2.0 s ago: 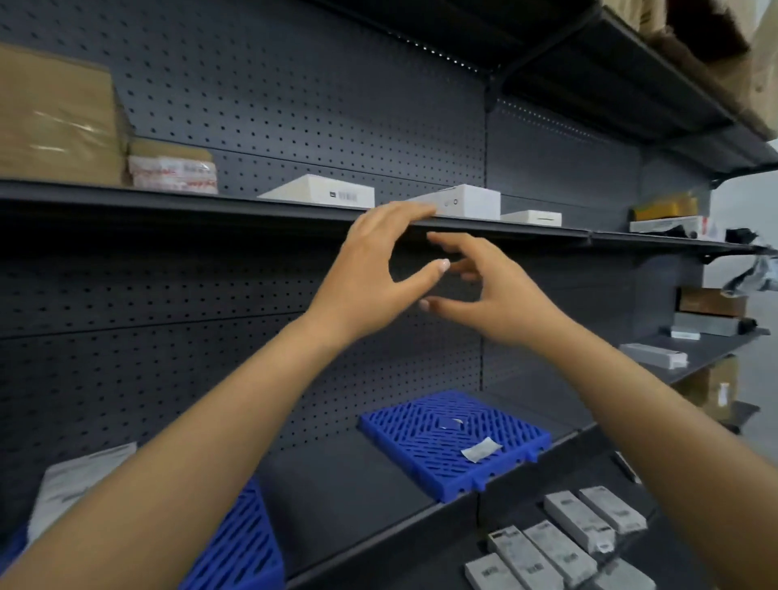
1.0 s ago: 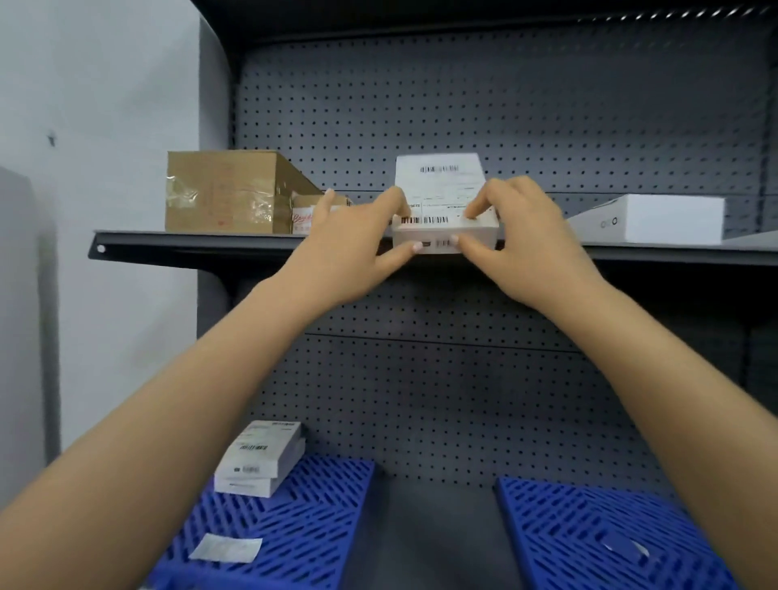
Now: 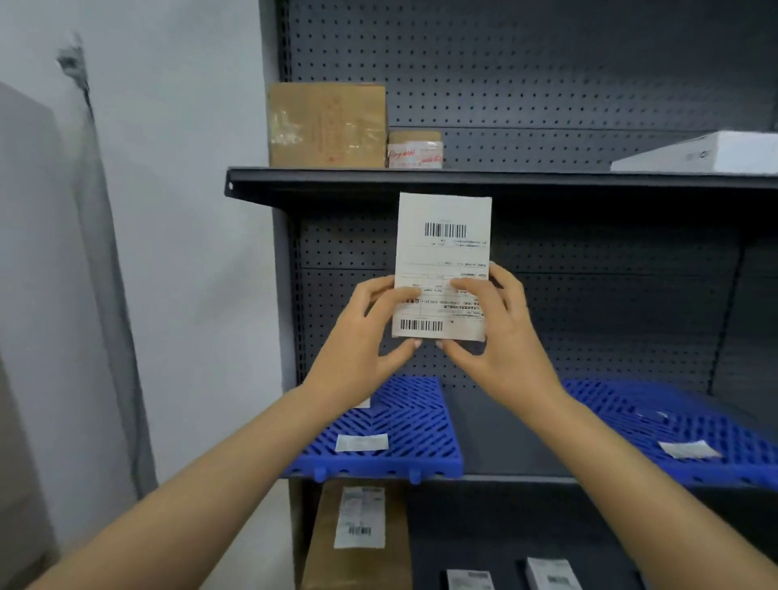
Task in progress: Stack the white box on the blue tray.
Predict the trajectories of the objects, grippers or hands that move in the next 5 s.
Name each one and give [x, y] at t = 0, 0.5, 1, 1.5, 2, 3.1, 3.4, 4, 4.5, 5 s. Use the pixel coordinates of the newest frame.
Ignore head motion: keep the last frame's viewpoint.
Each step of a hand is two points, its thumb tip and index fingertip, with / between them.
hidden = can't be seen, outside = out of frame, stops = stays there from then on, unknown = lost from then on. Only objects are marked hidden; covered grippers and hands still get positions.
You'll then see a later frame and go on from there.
white box with barcode label: [442, 266] [366, 325] [346, 351] [346, 356] [350, 363] stops
left hand: [416, 338]/[416, 289] [354, 371]/[348, 333] [329, 374]/[335, 350] [317, 360]/[321, 336] [390, 347]/[404, 315] outside outside outside outside outside
right hand: [440, 342]/[451, 285] [365, 368]/[370, 325] [346, 365]/[354, 340] [340, 359]/[355, 328] [408, 355]/[426, 302] outside outside outside outside outside

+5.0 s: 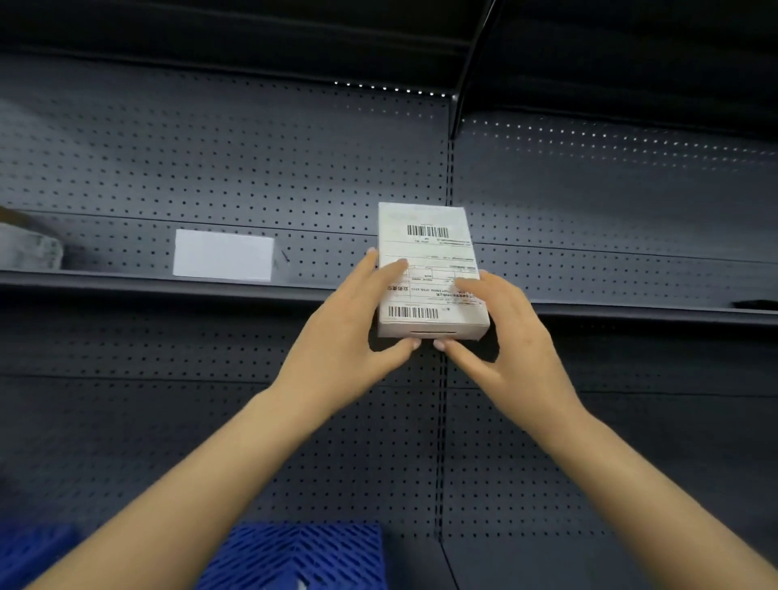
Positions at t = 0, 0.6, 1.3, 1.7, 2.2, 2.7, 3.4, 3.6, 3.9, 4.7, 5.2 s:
flat white box with barcode label: [429, 270] [219, 234] outside outside outside outside outside stops
left hand: [419, 339]/[408, 256] [167, 345]/[152, 254] outside outside outside outside outside outside outside outside outside
right hand: [441, 342]/[454, 282] [224, 352]/[245, 269] outside outside outside outside outside outside outside outside outside

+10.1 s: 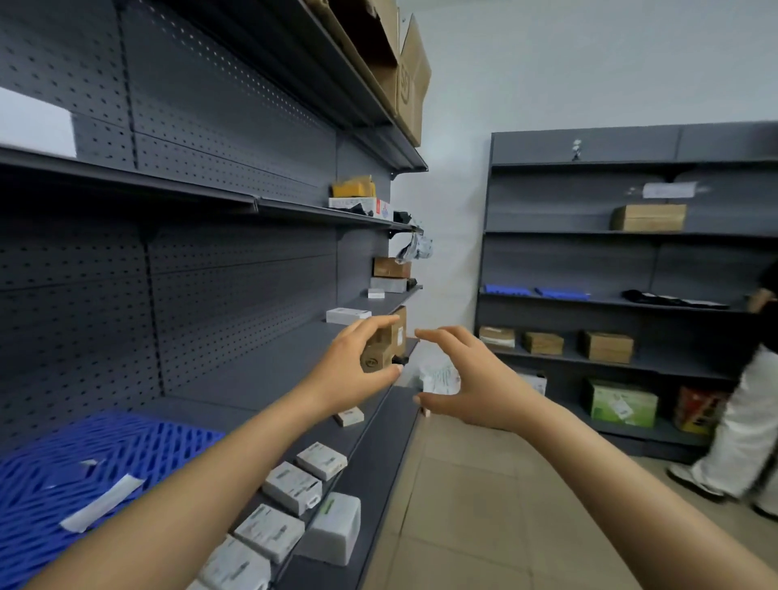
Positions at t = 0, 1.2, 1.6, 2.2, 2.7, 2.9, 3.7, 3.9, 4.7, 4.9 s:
left hand: [400, 362]/[399, 316] [468, 347]/[462, 323] [466, 334]/[461, 314] [441, 304]/[438, 289] [432, 296]/[429, 285] [428, 295]/[423, 284] [391, 285]/[388, 276] [386, 288]/[382, 280] [377, 296]/[370, 292] [376, 295]/[371, 289]
right hand: [414, 395]/[413, 326] [489, 354]/[483, 323] [478, 336]/[477, 310] [448, 309]/[450, 289] [441, 299]/[438, 285] [437, 295]/[433, 284] [402, 286]/[400, 277] [398, 287]/[397, 278] [381, 296]/[378, 290] [382, 295]/[379, 289]

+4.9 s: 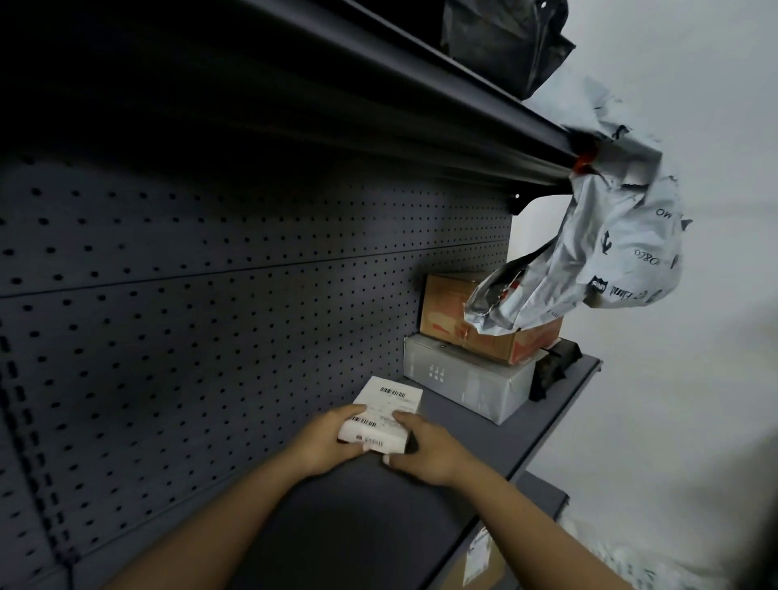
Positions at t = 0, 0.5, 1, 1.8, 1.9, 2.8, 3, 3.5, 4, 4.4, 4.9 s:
small white box with barcode label: [382, 414] [365, 423] [329, 514] hidden hidden hidden hidden hidden hidden hidden hidden
left hand: [367, 447]/[364, 406] [331, 502]/[337, 440] outside/[270, 567] unknown
right hand: [384, 458]/[396, 409] [364, 499]/[381, 435] outside/[362, 562] unknown

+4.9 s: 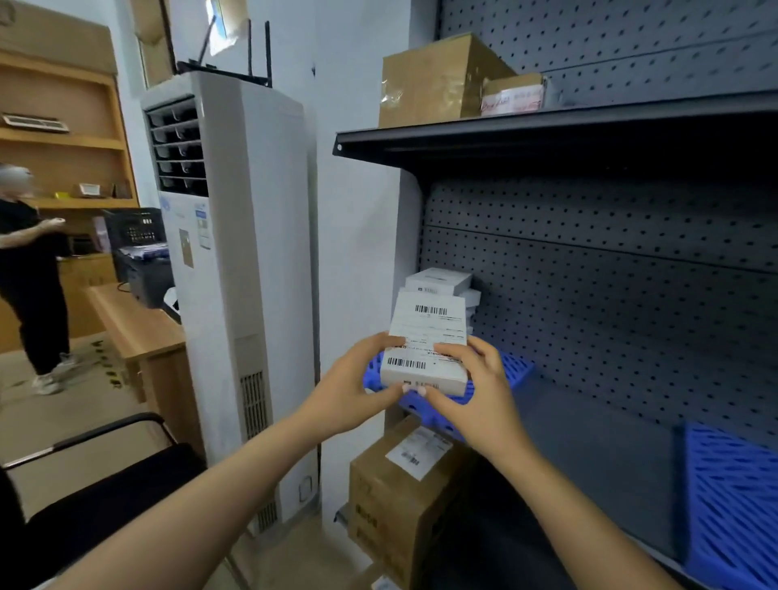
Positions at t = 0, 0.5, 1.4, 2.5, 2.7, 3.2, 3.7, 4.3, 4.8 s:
small white box with barcode label: [427, 341] [426, 281] [440, 270] [506, 278] [503, 324] [491, 360] stops
left hand: [404, 387]/[403, 341] [401, 296]/[411, 275] [408, 265]/[422, 259] [469, 295]/[485, 266] [473, 340]/[488, 310] [468, 367]/[477, 348] [469, 368]/[479, 341] [395, 373]/[412, 350] [375, 424]/[395, 402]
right hand: [423, 391]/[434, 350] [427, 311]/[431, 282] [427, 274]/[442, 261] [494, 297]/[499, 272] [496, 336]/[498, 314] [484, 370]/[490, 356] [485, 375]/[495, 353] [418, 397]/[444, 364] [385, 463]/[423, 421]

